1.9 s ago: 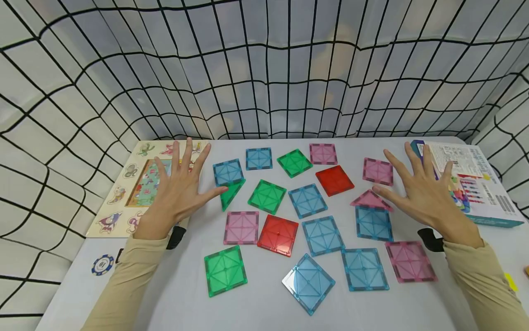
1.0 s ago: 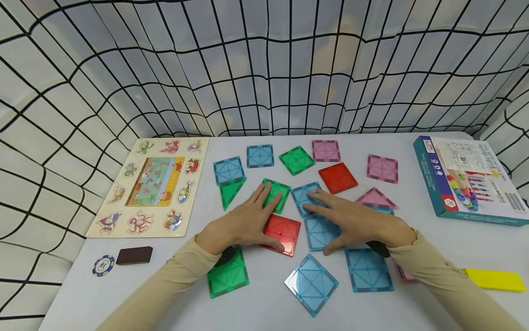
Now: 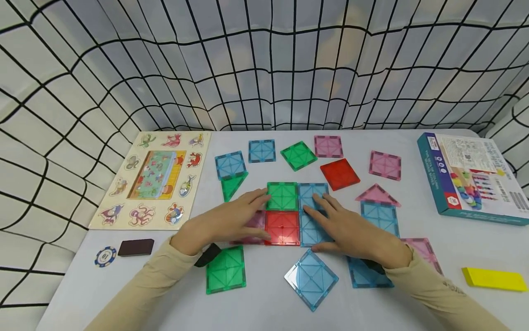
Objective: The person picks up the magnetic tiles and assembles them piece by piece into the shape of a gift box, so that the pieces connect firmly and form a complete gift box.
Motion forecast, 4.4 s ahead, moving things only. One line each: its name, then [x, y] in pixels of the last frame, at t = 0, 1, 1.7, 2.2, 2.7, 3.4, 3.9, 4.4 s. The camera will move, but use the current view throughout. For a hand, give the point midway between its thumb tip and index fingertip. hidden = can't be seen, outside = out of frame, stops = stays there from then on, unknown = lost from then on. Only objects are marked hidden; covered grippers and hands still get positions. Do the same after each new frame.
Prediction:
green square magnetic tile: [226, 270] [235, 260] [252, 196] [251, 195] [246, 193] stops
blue square tile with green triangle attached: [231, 171] [231, 171] [231, 171] [224, 166] [224, 167] [228, 160] stops
left hand: [260, 217] [231, 256] [245, 195] [229, 185] [229, 179] [229, 177] [275, 226] [274, 223]
right hand: [297, 227] [299, 227] [298, 226] [298, 226] [299, 227] [299, 227] [345, 209] [330, 193]

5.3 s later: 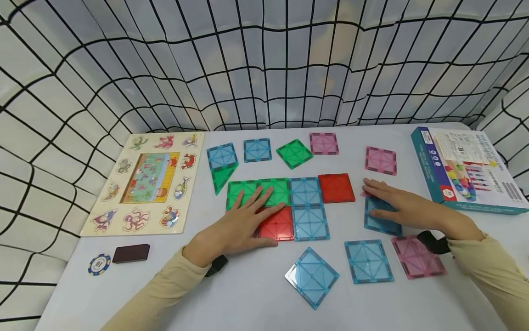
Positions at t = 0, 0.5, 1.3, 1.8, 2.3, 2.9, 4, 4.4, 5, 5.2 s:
blue square magnetic tile: [369, 261] [369, 261] [344, 218] stops
blue square magnetic tile: [312, 278] [312, 278] [312, 278] [312, 278] [287, 270] [279, 262] stops
pink square magnetic tile: [417, 257] [417, 257] [417, 257] [417, 257] [417, 257] [417, 257] [315, 262] stops
blue square tile with pink triangle attached: [380, 211] [389, 203] stops
right hand: [353, 201] [355, 240] [329, 245] [343, 239] [291, 282] [336, 236] [299, 269] [313, 201] [289, 167] [290, 173]

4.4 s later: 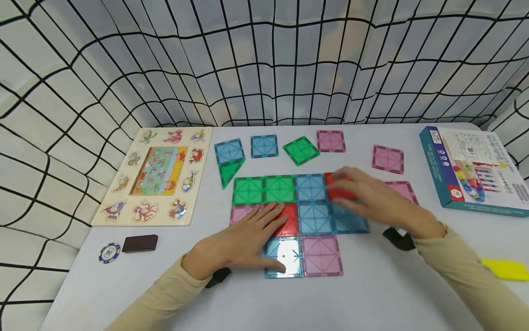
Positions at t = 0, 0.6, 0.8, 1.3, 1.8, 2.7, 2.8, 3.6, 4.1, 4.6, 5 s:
pink square magnetic tile: [240, 215] [240, 215] [240, 215] [240, 215] [246, 220] [245, 219] [248, 216] [261, 214] [261, 215] [257, 215] [256, 215]
green square magnetic tile: [248, 190] [248, 190] [248, 190] [248, 190] [247, 188] [247, 185] [249, 182] [262, 177] [261, 177] [257, 179] [256, 178]
red square magnetic tile: [337, 188] [337, 188] [337, 188] [337, 188] [340, 185] [341, 181] [339, 180] [331, 176] [329, 176] [337, 178] [341, 184]
blue square magnetic tile: [350, 217] [350, 217] [350, 217] [350, 217] [349, 217] [351, 214] [348, 211] [339, 209] [336, 210] [345, 211] [350, 215]
blue square magnetic tile: [264, 145] [267, 145] [273, 151] [278, 162] stops
green square magnetic tile: [301, 151] [299, 150] [302, 153] [307, 161] stops
left hand: [276, 238] [264, 163] [266, 168] [272, 184] [230, 199] [216, 180] [221, 180] [247, 184] [249, 185] [244, 186] [244, 186]
right hand: [319, 198] [296, 164] [296, 170] [298, 186] [341, 184] [352, 166] [349, 167] [330, 185] [328, 189] [340, 186] [346, 194]

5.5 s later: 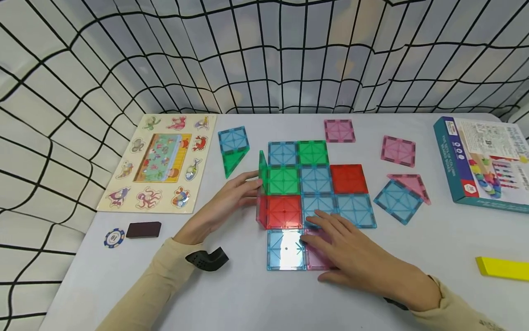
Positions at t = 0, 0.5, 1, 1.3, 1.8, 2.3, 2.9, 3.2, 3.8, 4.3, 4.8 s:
blue square magnetic tile: [286, 250] [285, 250] [285, 223] stops
pink square magnetic tile: [317, 255] [313, 260] [314, 224] [315, 223] [324, 223] [322, 223] [324, 224] stops
left hand: [251, 176] [252, 177] [252, 178] [253, 178] [253, 182] [257, 198] [250, 189] stops
right hand: [298, 257] [294, 250] [302, 223] [301, 221] [324, 210] [305, 227] [302, 226] [302, 228] [282, 200] stops

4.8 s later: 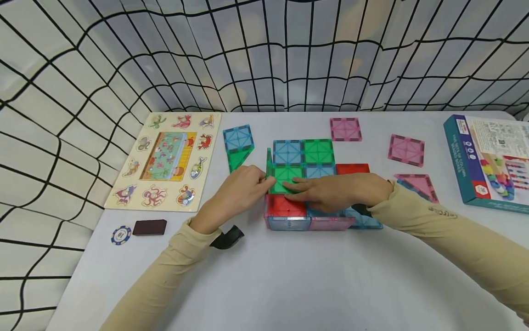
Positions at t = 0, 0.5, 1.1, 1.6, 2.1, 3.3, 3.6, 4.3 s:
red square magnetic tile: [353, 169] [353, 169] [353, 169] [353, 169] [353, 184] [344, 172] [340, 170] [339, 169]
blue square magnetic tile: [365, 220] [365, 220] [365, 220] [365, 220] [361, 214] [357, 204] [352, 203] [348, 203]
left hand: [255, 187] [254, 185] [252, 194] [254, 168] [257, 171] stops
right hand: [286, 203] [288, 203] [371, 183] [372, 186] [361, 173] [345, 174] [339, 175] [335, 181]

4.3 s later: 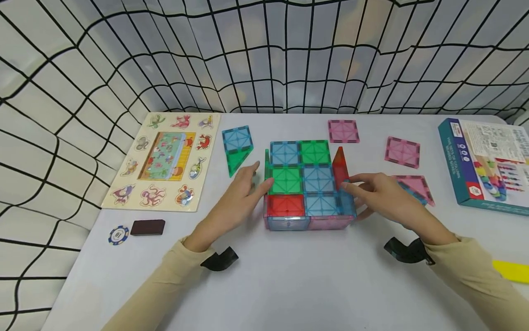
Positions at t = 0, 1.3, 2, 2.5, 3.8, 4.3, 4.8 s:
pink square magnetic tile: [331, 222] [331, 222] [347, 221] [329, 227] stops
left hand: [258, 171] [291, 225] [330, 223] [272, 165] [254, 160] [252, 140] [253, 145]
right hand: [334, 182] [333, 185] [334, 187] [343, 165] [336, 160] [332, 140] [334, 140]

